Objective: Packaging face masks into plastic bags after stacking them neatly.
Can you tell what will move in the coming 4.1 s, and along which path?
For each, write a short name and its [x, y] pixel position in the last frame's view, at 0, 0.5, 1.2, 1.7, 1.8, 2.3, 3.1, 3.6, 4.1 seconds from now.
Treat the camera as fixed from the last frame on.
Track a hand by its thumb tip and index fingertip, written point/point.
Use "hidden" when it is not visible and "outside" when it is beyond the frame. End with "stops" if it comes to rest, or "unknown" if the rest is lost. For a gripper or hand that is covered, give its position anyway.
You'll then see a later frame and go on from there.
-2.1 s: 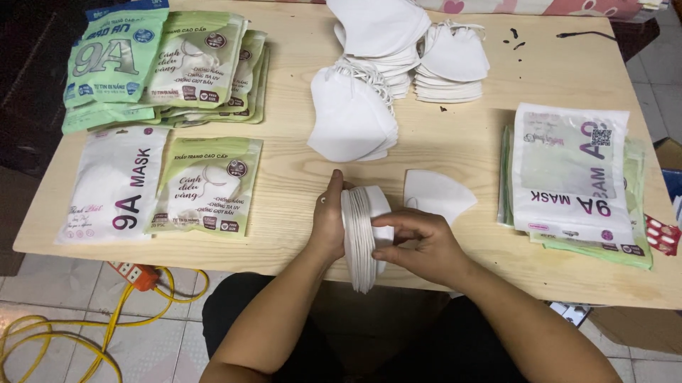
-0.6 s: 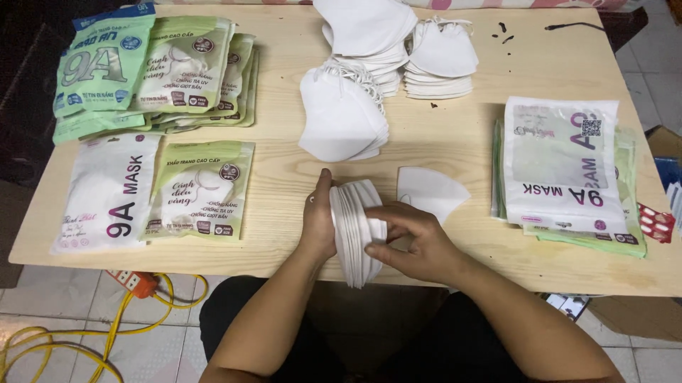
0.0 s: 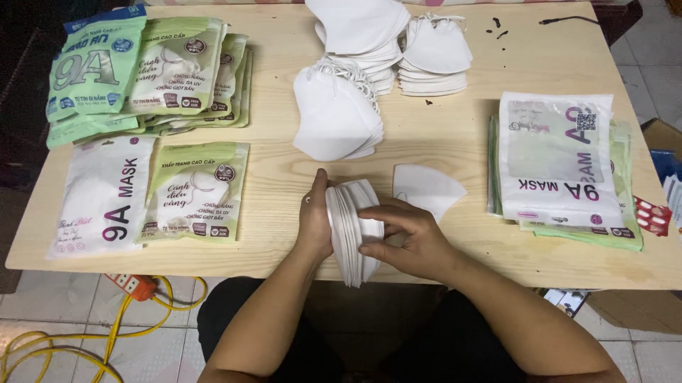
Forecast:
bundle of white folded masks: [353, 230] [353, 230] [355, 229] [355, 229] [355, 229] [356, 228] [352, 224] [353, 223] [370, 190]
left hand: [321, 171]/[337, 191] [322, 172]/[336, 194] [322, 170]/[334, 193] [327, 172]/[339, 193] [325, 173]/[338, 194] [326, 170]/[340, 192] [324, 172]/[337, 190] [327, 172]/[340, 189] [360, 230]/[362, 209]
right hand: [363, 246]/[360, 211] [362, 243]/[358, 215] [371, 235]/[363, 209] [370, 229]/[357, 215] [363, 240]/[359, 215] [377, 222]/[363, 198] [359, 239]/[357, 209] [367, 231]/[373, 176] [398, 202]/[408, 168]

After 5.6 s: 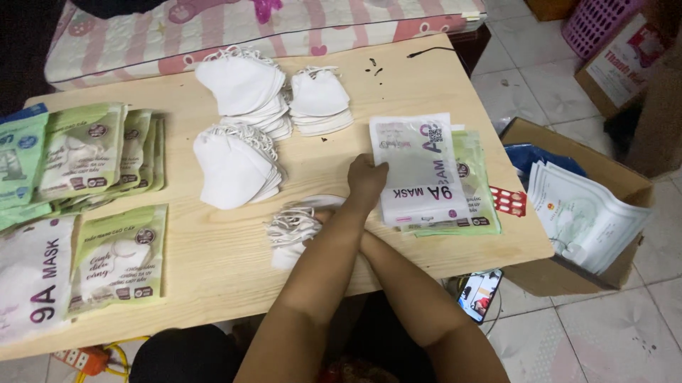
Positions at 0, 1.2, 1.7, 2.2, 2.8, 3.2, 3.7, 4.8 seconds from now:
bundle of white folded masks: [294, 234] [318, 244] [283, 266] [282, 270] [240, 283] [223, 301] [230, 322] [265, 323]
white 9A MASK plastic bag: [416, 170] [222, 276] [217, 279] [203, 281] [195, 283] [241, 290] [258, 313] [269, 308]
left hand: [387, 163]/[378, 161] [278, 292]/[260, 264] [267, 273]/[265, 264] [242, 278]/[236, 260] [252, 292]/[253, 268] [289, 328]/[297, 299] [241, 290]/[250, 285] [230, 281]/[236, 280]
right hand: [331, 228]/[322, 218] [321, 256]/[328, 231] [285, 276]/[288, 257] [283, 277]/[282, 263] [259, 296]/[261, 272] [289, 290]/[287, 272] [250, 283]/[248, 265] [282, 278]/[284, 266]

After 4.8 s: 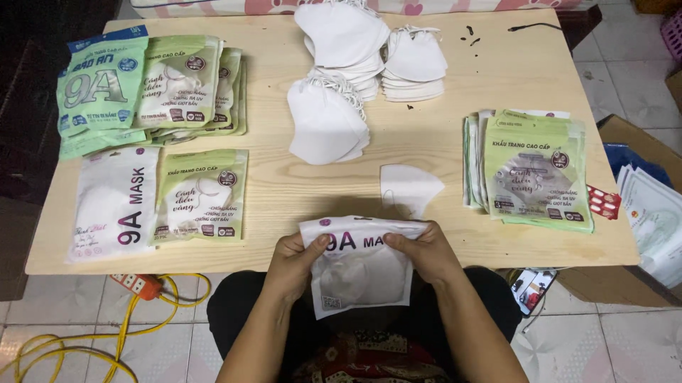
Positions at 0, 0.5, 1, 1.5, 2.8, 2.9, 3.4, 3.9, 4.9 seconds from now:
white 9A MASK plastic bag: [360, 264] [372, 255] [352, 189] [363, 222] [192, 188] [189, 186] [197, 183] stops
single white folded mask: [410, 187] [410, 187] [410, 187] [410, 187] [410, 187] [410, 187] [410, 187] [406, 184] [376, 216]
left hand: [329, 232]/[333, 232] [329, 232]/[331, 219] [322, 243]/[323, 218] [329, 215]/[298, 183] [167, 241]/[148, 229] [170, 232]/[150, 222] [232, 245]/[194, 232] [362, 186]/[364, 178] [358, 200]/[369, 204]
right hand: [379, 237]/[381, 226] [394, 223]/[397, 213] [394, 226]/[416, 189] [386, 227]/[387, 223] [225, 188]/[227, 178] [218, 187]/[221, 179] [321, 180]/[319, 175] [409, 178]/[414, 154] [426, 62]/[432, 89]

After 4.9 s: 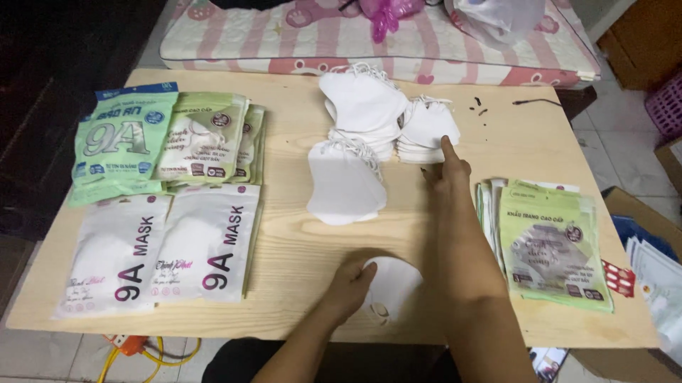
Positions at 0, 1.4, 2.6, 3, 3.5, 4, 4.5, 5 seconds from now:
single white folded mask: [392, 284] [383, 286] [372, 279] [372, 280] [374, 277] [377, 278] [365, 277] [377, 279]
small stack of white masks: [427, 130] [435, 231] [444, 239] stops
single white folded mask: hidden [425, 211] [387, 281] [386, 281] [377, 273] [379, 275] [364, 272] hidden
single white folded mask: hidden hidden hidden hidden [429, 221] [431, 226] [410, 270] [385, 278]
left hand: [374, 266]/[384, 270] [371, 264]/[374, 268] [357, 257]/[368, 252] stops
right hand: [445, 135]/[448, 157] [436, 216]/[425, 196] [393, 261]/[390, 255] [387, 261]/[388, 254] [436, 227]/[451, 197] [436, 230]/[443, 209] [421, 251]/[425, 241] [389, 259]/[393, 251]

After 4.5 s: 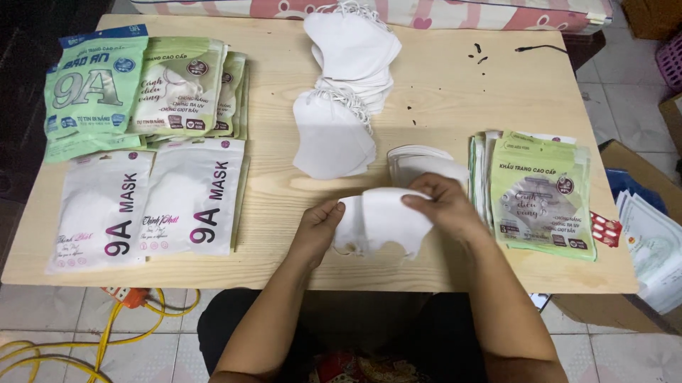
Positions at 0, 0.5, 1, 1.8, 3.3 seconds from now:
single white folded mask: [352, 226] [362, 227] [359, 220] [361, 222] [370, 240]
single white folded mask: [395, 218] [371, 226] [362, 216] [364, 219] hidden
single white folded mask: hidden hidden hidden [425, 201] [383, 241]
left hand: [343, 204]/[352, 200] [346, 206]/[356, 200] [336, 201]/[345, 198] [337, 204]/[347, 200] [360, 214]/[370, 211]
right hand: [407, 199]/[411, 190] [375, 207]/[379, 200] [415, 206]/[416, 189] [421, 201]/[422, 174] [375, 221]/[384, 227]

